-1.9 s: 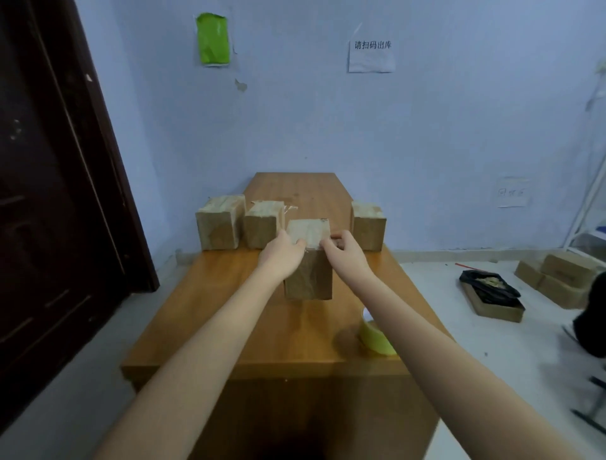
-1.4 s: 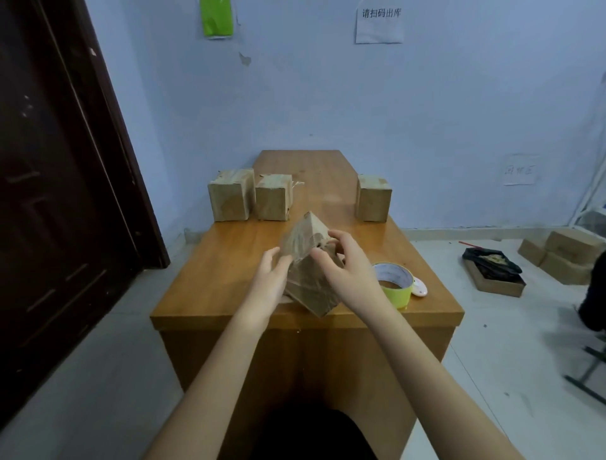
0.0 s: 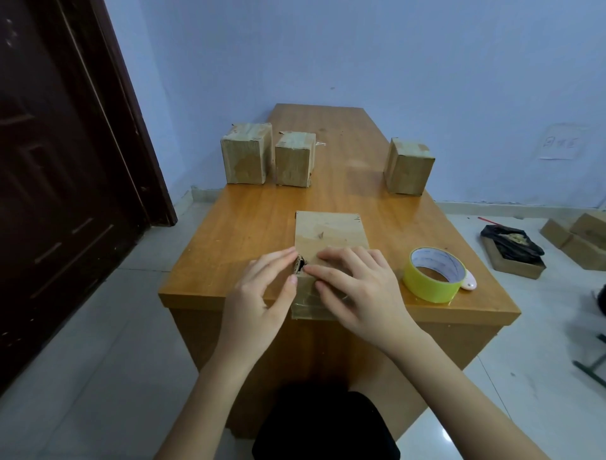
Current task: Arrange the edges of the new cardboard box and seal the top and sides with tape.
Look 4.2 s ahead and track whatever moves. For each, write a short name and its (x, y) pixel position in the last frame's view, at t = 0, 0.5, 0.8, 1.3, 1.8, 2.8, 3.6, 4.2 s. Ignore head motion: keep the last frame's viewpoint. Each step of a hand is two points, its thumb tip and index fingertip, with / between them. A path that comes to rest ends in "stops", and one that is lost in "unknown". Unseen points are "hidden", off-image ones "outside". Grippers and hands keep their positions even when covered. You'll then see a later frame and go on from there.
yellow tape roll: (435, 275) (435, 275) (435, 275) (435, 275) (435, 264) (392, 225) (345, 214) (340, 210)
left hand: (294, 273)/(298, 248) (299, 276)/(302, 258) (302, 279)/(305, 260) (306, 277)/(304, 259) (316, 259)/(310, 225) (333, 216)/(346, 216) (298, 215)/(304, 218) (297, 199)/(303, 228)
right hand: (317, 276)/(309, 263) (316, 276)/(320, 273) (317, 277)/(311, 264) (399, 259)/(410, 228) (413, 286)/(444, 236) (383, 269)/(418, 190) (362, 218)/(350, 177) (357, 204)/(353, 165)

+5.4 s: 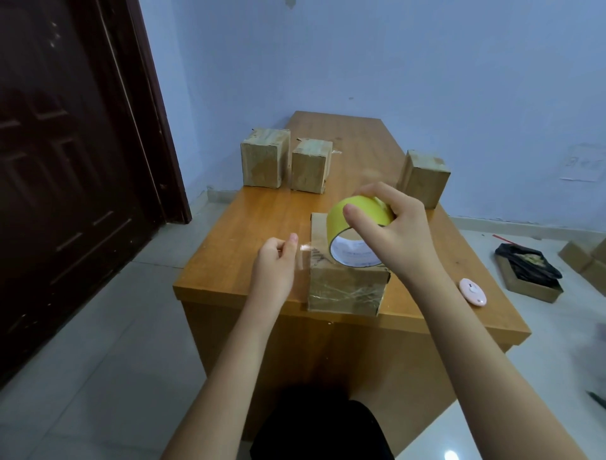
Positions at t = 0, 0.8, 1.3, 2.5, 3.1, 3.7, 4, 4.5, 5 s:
brown cardboard box: (347, 267) (347, 269) (351, 269) (350, 265) (351, 264) (353, 262) (355, 261) (358, 260) (352, 261)
yellow tape roll: (360, 231) (355, 237) (356, 237) (383, 234) (401, 236) (419, 247) (421, 248) (418, 269) (414, 270)
left hand: (292, 230)/(295, 252) (308, 244)/(308, 269) (334, 284)/(321, 256) (348, 280)/(327, 242) (349, 282)/(326, 242) (349, 282)/(330, 243) (352, 282)/(334, 245) (381, 274)/(364, 223) (350, 282)/(336, 237)
right hand: (347, 204)/(349, 199) (336, 207)/(341, 203) (337, 205)/(342, 203) (384, 236)/(386, 232) (393, 243)/(397, 238) (411, 261)/(418, 253) (423, 258)/(426, 251) (407, 281)/(417, 279) (404, 282)/(413, 280)

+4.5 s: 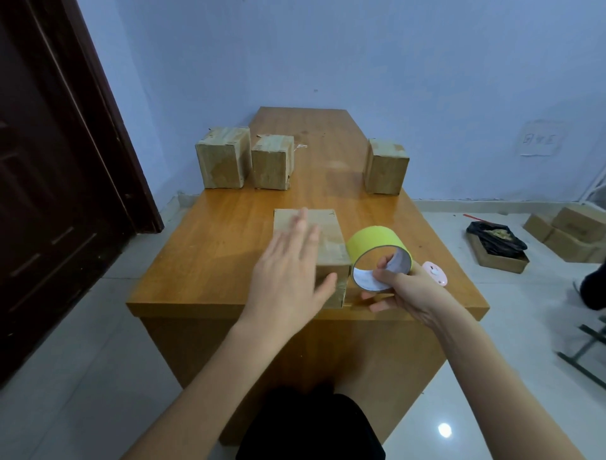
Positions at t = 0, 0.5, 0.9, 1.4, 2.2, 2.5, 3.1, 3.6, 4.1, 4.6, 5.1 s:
brown cardboard box: (312, 256) (307, 257) (301, 254) (307, 246) (303, 251) (291, 256) (283, 256) (284, 255) (282, 252) stops
yellow tape roll: (379, 258) (375, 259) (371, 259) (373, 236) (340, 220) (297, 213) (313, 213) (331, 218) (344, 226) (348, 236) (349, 246)
left hand: (337, 267)/(317, 218) (308, 278)/(291, 234) (351, 276)/(343, 220) (345, 259)/(334, 213) (305, 254)/(299, 210) (288, 270)/(265, 236) (292, 259)/(264, 230) (295, 270)/(272, 232) (292, 274)/(273, 234) (293, 276)/(274, 236) (327, 268)/(310, 216)
right hand: (369, 271)/(378, 268) (366, 272)/(374, 269) (363, 272)/(369, 269) (347, 246)/(337, 250) (351, 229)/(344, 229) (304, 226)/(313, 218) (320, 221)/(320, 217) (333, 228)/(334, 216) (336, 241)/(339, 232) (330, 247)/(336, 249) (325, 255)/(325, 258)

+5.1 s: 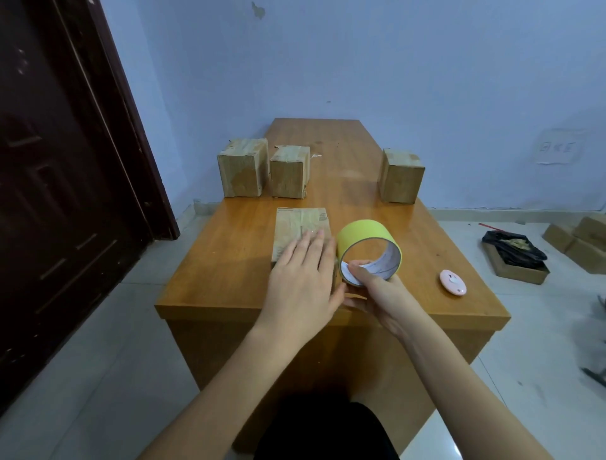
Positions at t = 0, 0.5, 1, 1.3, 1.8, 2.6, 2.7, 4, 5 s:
brown cardboard box: (304, 256) (304, 259) (305, 256) (310, 253) (318, 262) (321, 264) (321, 266) (317, 259) (319, 256)
yellow tape roll: (368, 253) (366, 253) (369, 252) (372, 244) (346, 232) (323, 227) (324, 227) (351, 228) (381, 237)
left hand: (349, 274)/(332, 224) (301, 273)/(294, 234) (344, 271)/(334, 223) (342, 271)/(332, 227) (318, 260)/(305, 208) (307, 277)/(299, 246) (307, 278)/(299, 245) (332, 276)/(312, 223) (325, 285)/(313, 228)
right hand: (345, 262)/(345, 265) (345, 262)/(347, 266) (345, 259)/(345, 259) (345, 254)/(336, 260) (350, 243)/(346, 244) (341, 230)/(340, 220) (342, 232)/(342, 223) (355, 230)/(359, 226) (379, 242)/(381, 239)

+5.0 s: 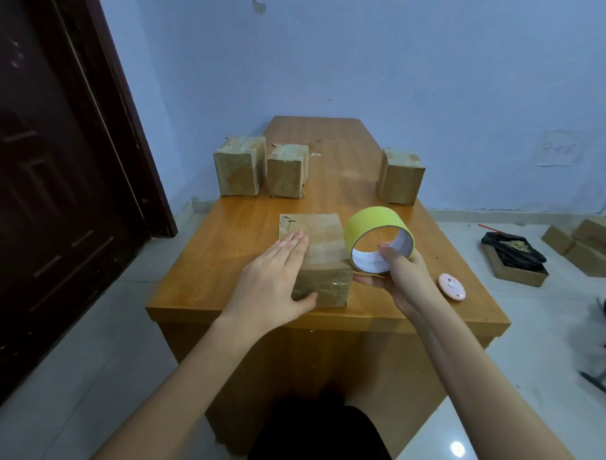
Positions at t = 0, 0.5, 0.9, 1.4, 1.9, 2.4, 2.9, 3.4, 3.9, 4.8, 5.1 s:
brown cardboard box: (314, 259) (316, 258) (314, 258) (317, 260) (320, 251) (329, 253) (314, 259) (307, 260) (309, 255) stops
yellow tape roll: (379, 240) (381, 262) (381, 264) (380, 264) (386, 242) (377, 235) (316, 220) (330, 220) (345, 219) (356, 221) (370, 232)
left hand: (321, 289)/(309, 230) (320, 288)/(312, 233) (367, 283)/(350, 229) (340, 271)/(320, 222) (356, 258)/(350, 214) (343, 256)/(337, 215) (313, 255)/(290, 222) (318, 257)/(283, 216) (330, 272)/(298, 218) (325, 267)/(299, 212) (323, 269)/(301, 214)
right hand: (377, 245)/(379, 242) (371, 271)/(376, 275) (371, 271)/(372, 276) (370, 272)/(372, 275) (361, 251)/(358, 260) (377, 247)/(376, 248) (325, 233)/(331, 223) (330, 234)/(331, 231) (348, 232)/(347, 222) (355, 232)/(353, 232) (357, 245)/(360, 241)

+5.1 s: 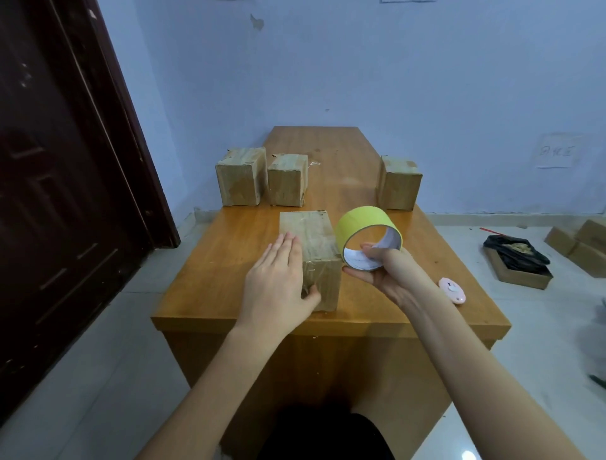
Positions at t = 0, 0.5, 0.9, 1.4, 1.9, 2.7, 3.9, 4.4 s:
brown cardboard box: (310, 259) (310, 259) (315, 258) (314, 254) (322, 259) (321, 266) stops
yellow tape roll: (368, 238) (368, 258) (371, 261) (368, 244) (356, 231) (315, 229) (328, 235) (346, 233)
left hand: (323, 275)/(301, 222) (321, 273)/(302, 227) (342, 263)/(316, 214) (339, 262)/(328, 218) (325, 258)/(310, 220) (308, 270)/(288, 255) (322, 273)/(295, 223) (310, 279)/(274, 233)
right hand: (356, 251)/(359, 247) (354, 272)/(359, 271) (355, 273)/(352, 278) (343, 257)/(337, 267) (356, 248)/(351, 245) (333, 232)/(335, 230) (336, 239)/(336, 235) (352, 230)/(351, 231)

